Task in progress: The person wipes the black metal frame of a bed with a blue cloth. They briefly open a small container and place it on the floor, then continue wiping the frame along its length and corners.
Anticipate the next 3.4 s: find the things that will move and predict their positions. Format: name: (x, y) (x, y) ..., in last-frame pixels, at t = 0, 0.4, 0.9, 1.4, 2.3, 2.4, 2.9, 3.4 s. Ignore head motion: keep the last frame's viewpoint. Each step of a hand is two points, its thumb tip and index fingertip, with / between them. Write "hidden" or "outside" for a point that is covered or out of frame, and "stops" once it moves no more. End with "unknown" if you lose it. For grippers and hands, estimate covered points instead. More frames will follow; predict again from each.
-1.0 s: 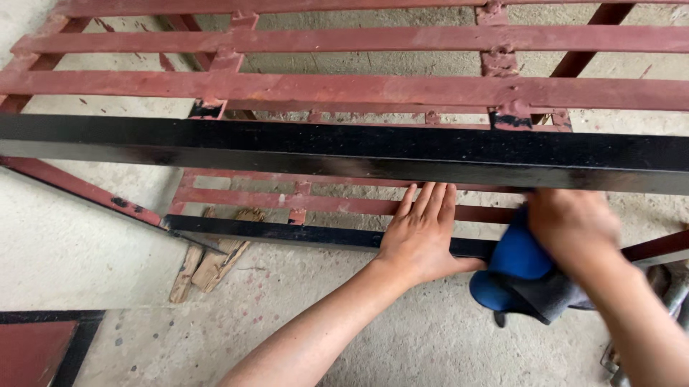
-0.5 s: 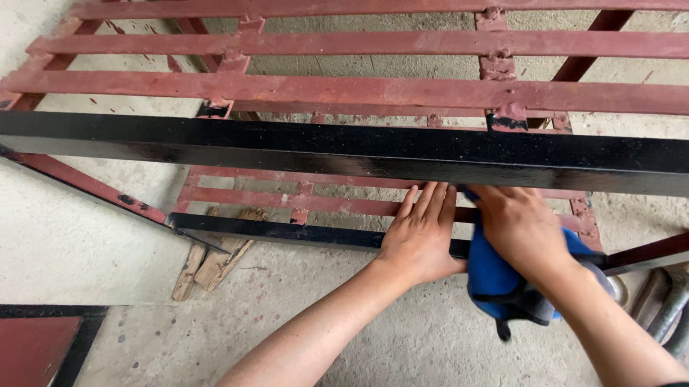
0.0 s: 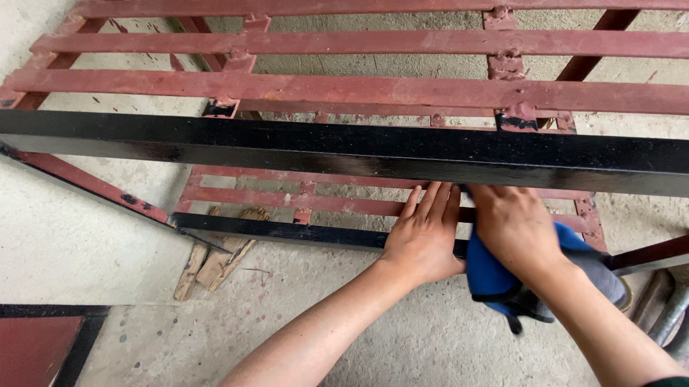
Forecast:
blue and gray cloth: (524, 271) (539, 263) (496, 256) (491, 258) (511, 267) (496, 267) (487, 261) (474, 264)
left hand: (478, 263)/(451, 183) (475, 265)/(449, 187) (446, 260)/(421, 195) (447, 264)/(420, 174) (437, 264)/(415, 196) (437, 264)/(415, 196) (435, 262)/(410, 199) (433, 261)/(414, 202)
right hand: (486, 204)/(478, 191) (526, 202)/(524, 181) (466, 220)/(457, 197) (465, 220)/(451, 201) (478, 226)/(470, 212) (458, 215)/(449, 203) (454, 200)/(446, 193) (437, 209)/(431, 198)

